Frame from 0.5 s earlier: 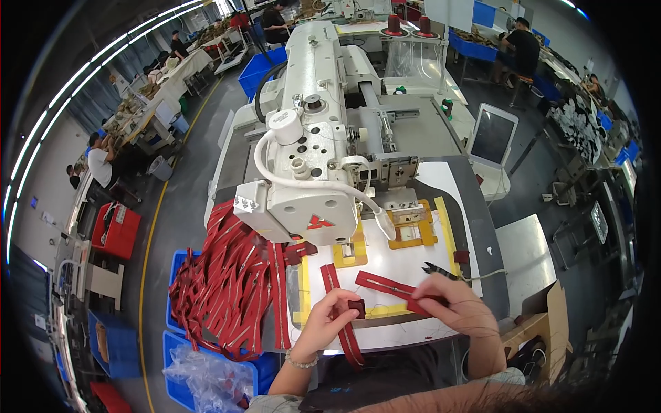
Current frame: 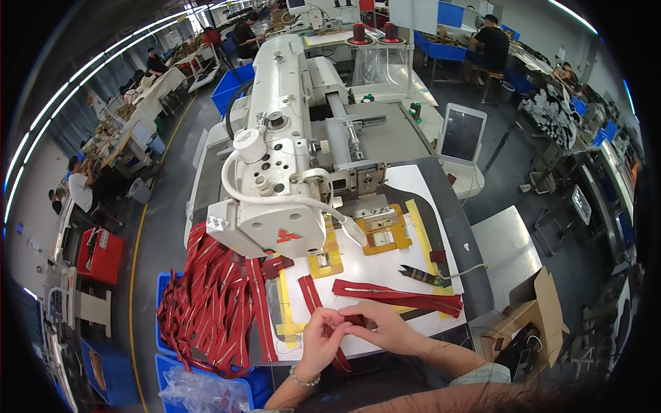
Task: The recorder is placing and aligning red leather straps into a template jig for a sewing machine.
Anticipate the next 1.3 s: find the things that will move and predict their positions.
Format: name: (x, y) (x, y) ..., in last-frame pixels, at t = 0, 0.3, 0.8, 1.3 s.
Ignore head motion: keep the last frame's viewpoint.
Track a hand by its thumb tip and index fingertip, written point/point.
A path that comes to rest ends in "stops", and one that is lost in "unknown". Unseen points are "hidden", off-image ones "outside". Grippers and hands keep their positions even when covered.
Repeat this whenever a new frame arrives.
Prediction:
small dark red leather piece: (438, 256) (471, 270) (502, 284) (519, 291)
left hand: (347, 322)/(340, 315) (367, 324)/(363, 313) (329, 325)/(328, 323) (208, 336)/(205, 332)
right hand: (348, 331)/(341, 312) (427, 266)/(425, 257) (430, 258)/(435, 253) (513, 285)/(514, 287)

